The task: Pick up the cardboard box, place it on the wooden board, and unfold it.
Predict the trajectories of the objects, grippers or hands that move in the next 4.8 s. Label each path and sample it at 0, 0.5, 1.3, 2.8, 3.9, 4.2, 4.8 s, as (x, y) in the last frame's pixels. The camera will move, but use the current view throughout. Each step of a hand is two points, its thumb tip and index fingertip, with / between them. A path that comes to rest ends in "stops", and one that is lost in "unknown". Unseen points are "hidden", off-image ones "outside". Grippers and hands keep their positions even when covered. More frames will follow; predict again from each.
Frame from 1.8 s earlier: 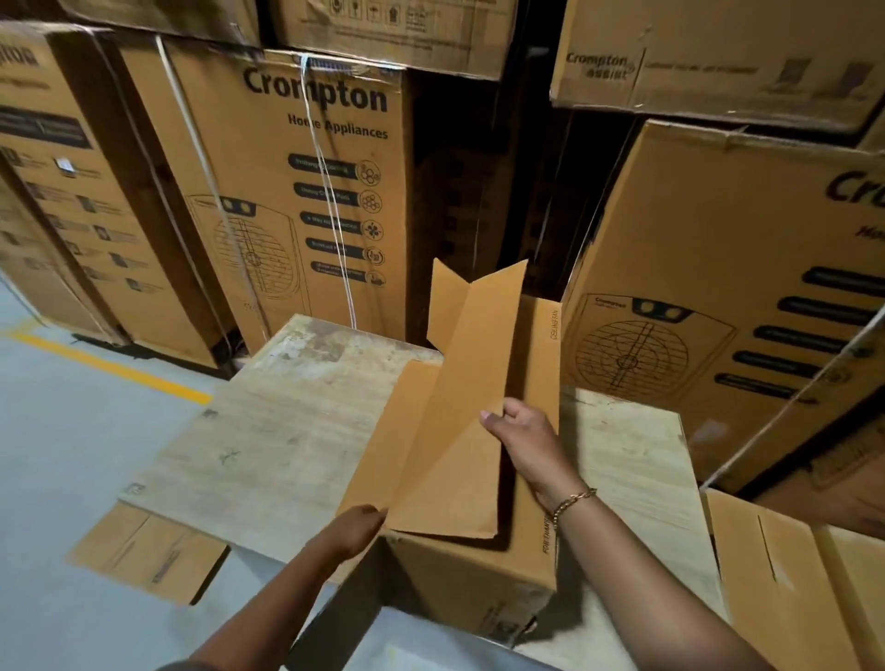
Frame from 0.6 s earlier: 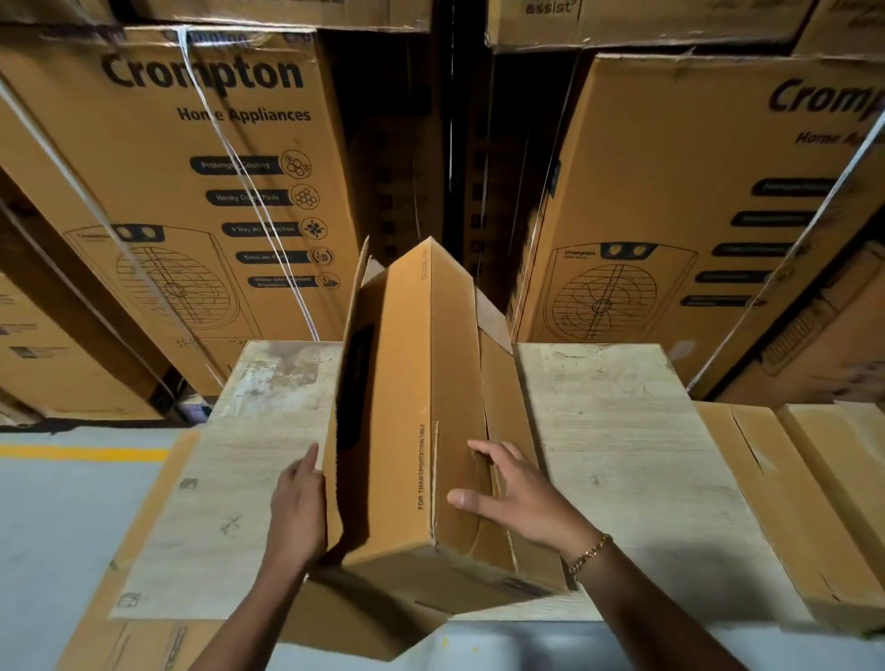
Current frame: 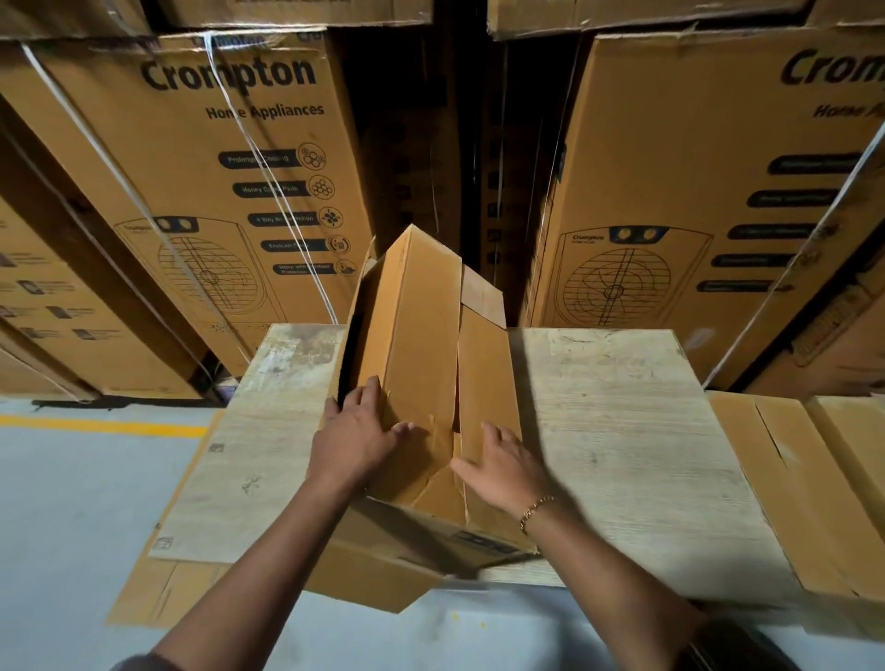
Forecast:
brown Crompton cardboard box: (429, 408) (431, 413) (431, 407) (410, 451) (462, 438) (477, 436) (474, 393)
left hand: (416, 419)/(371, 371) (458, 423)/(423, 379) (442, 429)/(402, 408) (401, 609)/(374, 604) (530, 523)/(483, 451) (532, 501)/(520, 497) (508, 437)/(495, 440)
right hand: (452, 454)/(484, 417) (508, 429)/(511, 408) (469, 433)/(471, 426) (476, 439)/(493, 447) (550, 380)/(524, 359) (496, 445)/(497, 401) (540, 404)/(535, 440)

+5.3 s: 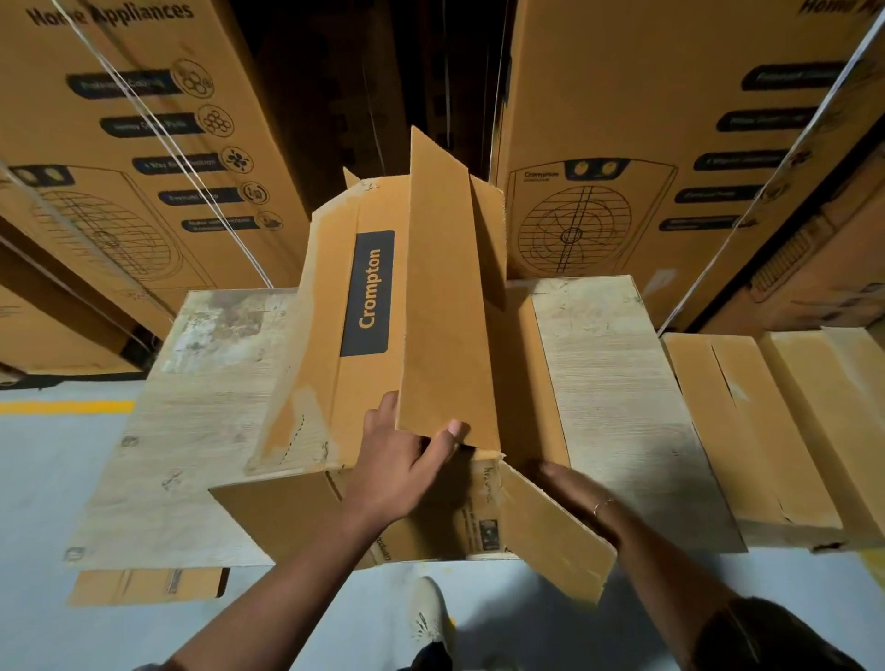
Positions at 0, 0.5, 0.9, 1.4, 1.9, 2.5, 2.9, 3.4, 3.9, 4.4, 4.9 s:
brown Crompton cardboard box: (408, 360) (429, 361) (427, 366) (430, 365) (418, 358) (353, 394) (164, 487) outside outside outside outside
left hand: (449, 419)/(449, 416) (463, 390)/(452, 367) (374, 438)/(359, 402) (320, 414)/(310, 435) (301, 415)/(295, 440) (180, 560)/(192, 594) outside outside outside outside outside
right hand: (524, 472)/(525, 479) (526, 433)/(533, 431) (523, 424)/(541, 407) (522, 438)/(547, 449) (522, 416)/(532, 435) (525, 453)/(538, 473) (380, 499)/(400, 511) (103, 565)/(143, 576) (2, 546)/(57, 546) outside/(3, 552) (31, 533)/(28, 563)

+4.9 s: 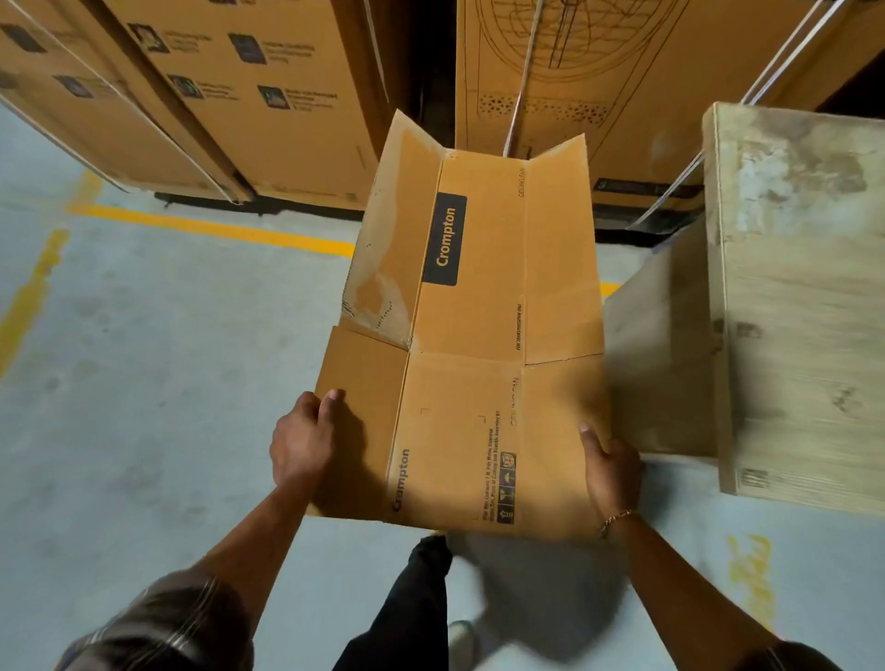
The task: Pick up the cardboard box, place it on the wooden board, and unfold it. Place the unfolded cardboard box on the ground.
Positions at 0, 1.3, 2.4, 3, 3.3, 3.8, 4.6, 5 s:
brown Crompton cardboard box: (470, 343) (460, 372) (469, 435) stops
left hand: (331, 388)/(324, 414) (387, 395)/(383, 405) (431, 356)/(413, 307) (809, 221)/(778, 108) outside unknown
right hand: (584, 424)/(585, 458) (523, 423)/(517, 428) (488, 365)/(519, 325) outside outside unknown

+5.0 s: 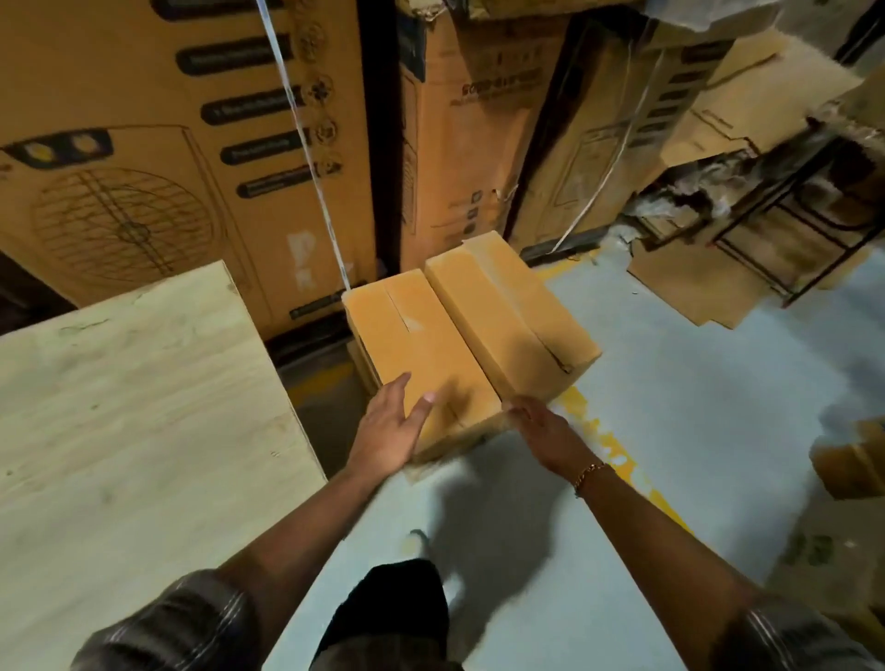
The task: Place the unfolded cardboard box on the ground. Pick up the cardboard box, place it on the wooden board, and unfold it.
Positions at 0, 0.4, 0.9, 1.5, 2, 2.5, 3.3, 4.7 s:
brown cardboard box with tape marks: (420, 360) (427, 341) (425, 348) (449, 289) (330, 315) outside outside outside
left hand: (431, 391)/(410, 368) (417, 380)/(395, 379) (422, 389)/(396, 396) (454, 348)/(401, 350) (342, 442)/(255, 441) outside outside outside
right hand: (501, 401)/(502, 405) (471, 365)/(477, 373) (469, 374)/(476, 373) (518, 321)/(519, 309) (464, 355)/(455, 317) outside/(56, 466) outside outside

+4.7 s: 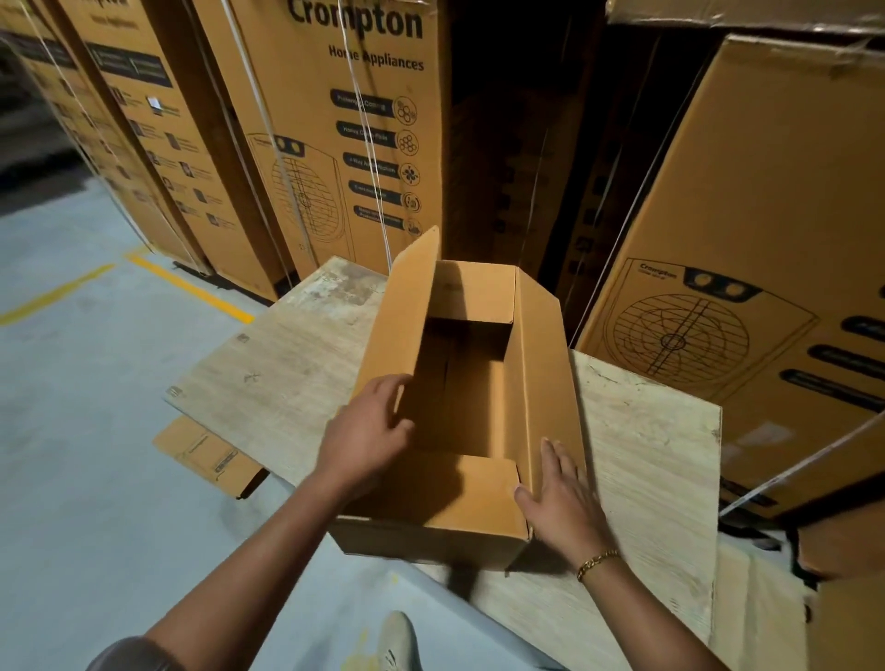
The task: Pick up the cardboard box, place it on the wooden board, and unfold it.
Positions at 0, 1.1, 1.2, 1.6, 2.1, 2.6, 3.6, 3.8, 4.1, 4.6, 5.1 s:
brown cardboard box with tape marks: (456, 408) (458, 413) (459, 417) (461, 427) (449, 428) (446, 393) (447, 375) (445, 381) (444, 396) (484, 389) (427, 371)
left hand: (412, 418)/(410, 368) (327, 441)/(331, 430) (329, 435)/(325, 427) (351, 439)/(326, 425) (379, 397)/(345, 364) (378, 373)/(359, 319) (384, 369)/(366, 315) (384, 369)/(366, 315) (388, 359)/(365, 320) (377, 454)/(365, 418) (393, 366)/(383, 328)
right hand: (512, 481)/(546, 434) (493, 447)/(500, 475) (493, 507)/(487, 506) (472, 553)/(486, 535) (447, 442)/(458, 431) (458, 324)/(456, 327) (479, 287)/(492, 262) (517, 321)/(548, 303) (577, 431)/(592, 445) (588, 368)/(585, 352) (427, 321)/(424, 342)

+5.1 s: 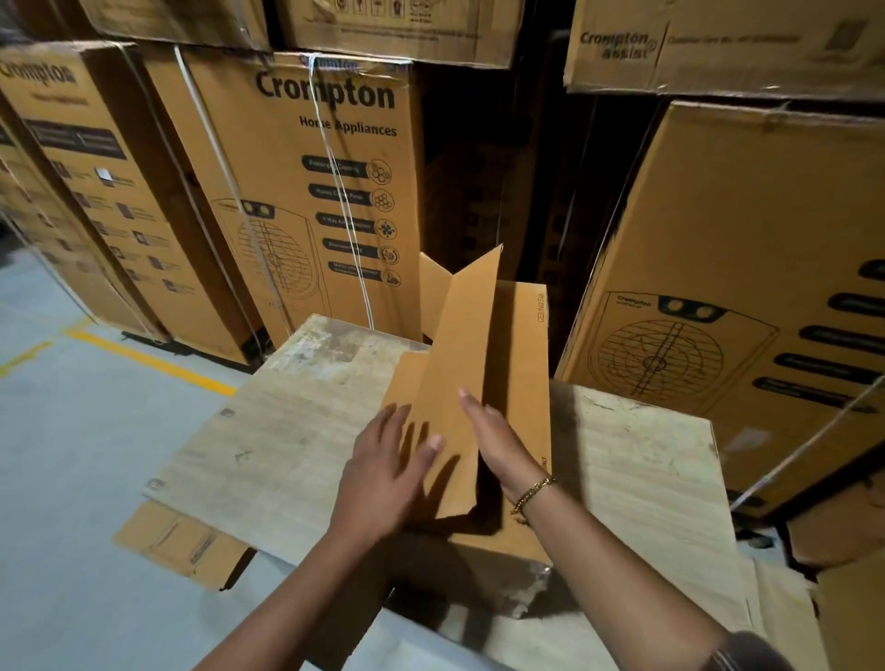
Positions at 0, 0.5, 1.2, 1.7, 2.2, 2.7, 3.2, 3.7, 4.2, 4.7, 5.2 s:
brown cardboard box with tape marks: (463, 436) (468, 434) (358, 419) (332, 414) (331, 414) (326, 408) (318, 410) (315, 431) (315, 453) (320, 440) (324, 435)
left hand: (439, 439)/(410, 396) (482, 488)/(431, 417) (246, 431)/(252, 446) (302, 406)/(277, 398) (334, 411)/(321, 386) (308, 382)/(307, 372) (300, 371)/(308, 373) (294, 407)/(303, 409) (314, 531)/(310, 472) (311, 548)/(307, 490) (314, 542)/(310, 493)
right hand: (458, 385)/(447, 403) (545, 509)/(540, 496) (319, 504)/(347, 447) (304, 496)/(354, 434) (314, 457)/(353, 432) (321, 447)/(356, 433) (343, 439)/(354, 441) (294, 567)/(295, 570) (300, 592)/(323, 575) (339, 520)/(333, 476) (420, 452)/(419, 432)

